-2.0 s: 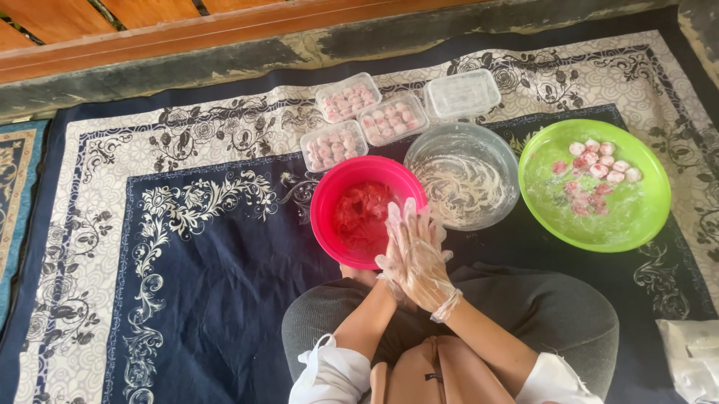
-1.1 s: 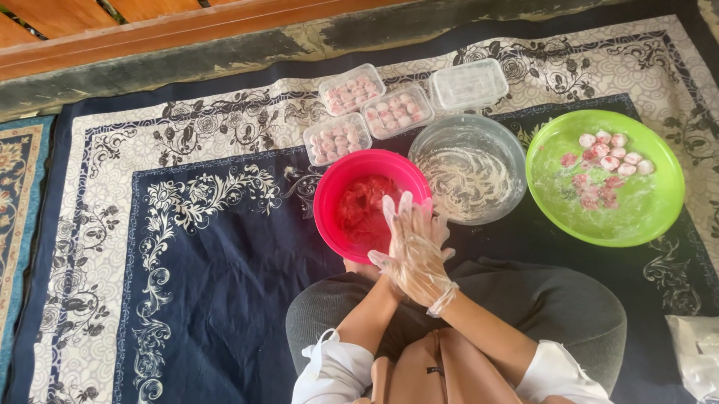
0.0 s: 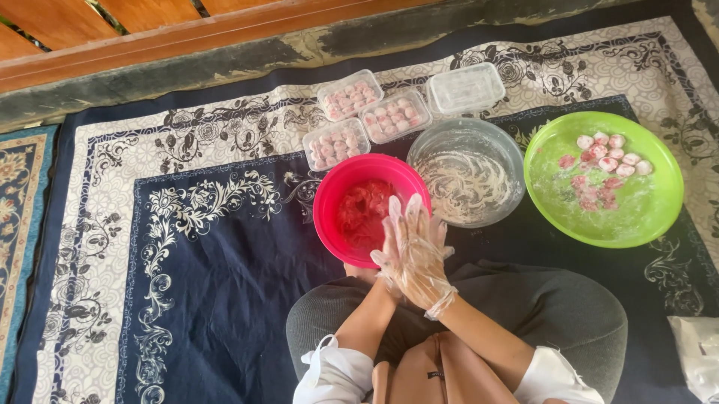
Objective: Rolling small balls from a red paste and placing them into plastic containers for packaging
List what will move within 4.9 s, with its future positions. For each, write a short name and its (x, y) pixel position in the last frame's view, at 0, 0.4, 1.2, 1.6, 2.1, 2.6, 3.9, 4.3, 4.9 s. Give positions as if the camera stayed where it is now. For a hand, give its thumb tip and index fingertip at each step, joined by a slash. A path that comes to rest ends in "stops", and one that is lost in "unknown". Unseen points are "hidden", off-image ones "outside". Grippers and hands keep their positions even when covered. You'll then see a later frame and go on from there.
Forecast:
left hand: (396, 227)/(403, 189) (368, 233)/(392, 192) (401, 231)/(409, 193) (385, 204)/(414, 200) (371, 249)/(389, 205) (379, 200)/(427, 188) (357, 237)/(390, 193) (395, 217)/(397, 175) (368, 225)/(387, 188)
right hand: (380, 254)/(400, 212) (382, 209)/(412, 167) (365, 237)/(389, 189) (393, 210)/(422, 175) (372, 230)/(402, 190) (389, 205)/(419, 171) (366, 252)/(381, 187) (368, 241)/(390, 183) (384, 214)/(397, 170)

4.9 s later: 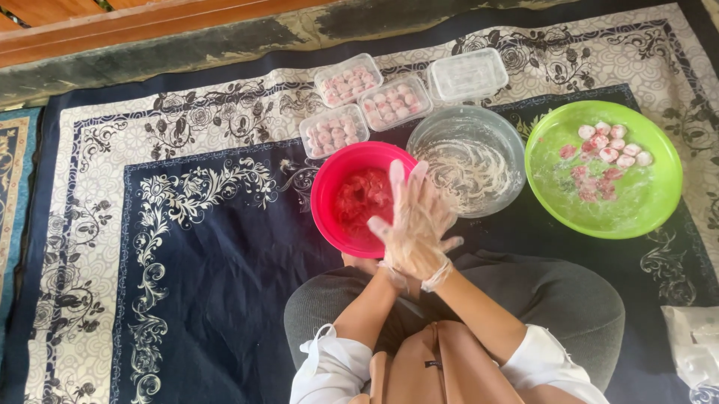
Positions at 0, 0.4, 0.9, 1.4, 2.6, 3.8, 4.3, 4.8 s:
small red paste ball: hidden (413, 232) (406, 227) hidden (441, 186) (439, 191) hidden hidden
left hand: (369, 214)/(388, 176) (379, 194)/(420, 176) (367, 194)/(404, 169) (423, 214)/(419, 194) (402, 198)/(393, 173) (397, 201)/(390, 172) (396, 199)/(388, 171) (360, 196)/(378, 166)
right hand: (384, 203)/(398, 158) (433, 169)/(424, 145) (398, 241)/(400, 216) (415, 218)/(414, 208) (450, 199)/(464, 185) (443, 195)/(443, 192) (439, 190)/(438, 181) (436, 205)/(431, 205)

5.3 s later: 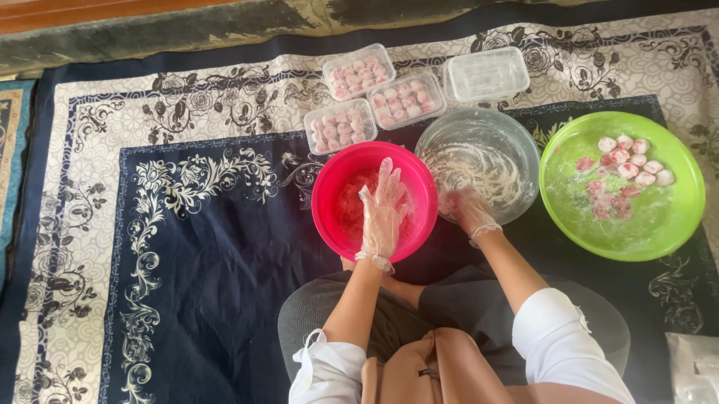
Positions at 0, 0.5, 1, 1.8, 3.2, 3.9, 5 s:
left hand: (355, 197)/(383, 168) (359, 186)/(386, 161) (365, 180)/(387, 159) (365, 184)/(394, 161) (334, 173)/(347, 151) (354, 194)/(352, 176) (364, 191)/(355, 172)
right hand: (457, 210)/(454, 205) (455, 198)/(446, 191) (440, 208)/(453, 204) (479, 187)/(474, 193) (527, 146)/(520, 130) (363, 201)/(362, 202) (363, 197)/(370, 200)

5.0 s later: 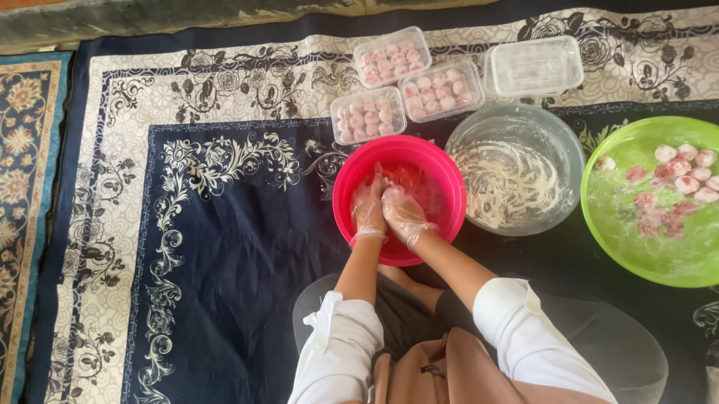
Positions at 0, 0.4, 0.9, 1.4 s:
left hand: (387, 186)/(379, 166) (380, 182)/(381, 169) (376, 179)/(380, 171) (370, 170)/(369, 173)
right hand: (385, 192)/(393, 195) (385, 183)/(389, 195) (385, 194)/(392, 194) (399, 196)/(394, 192)

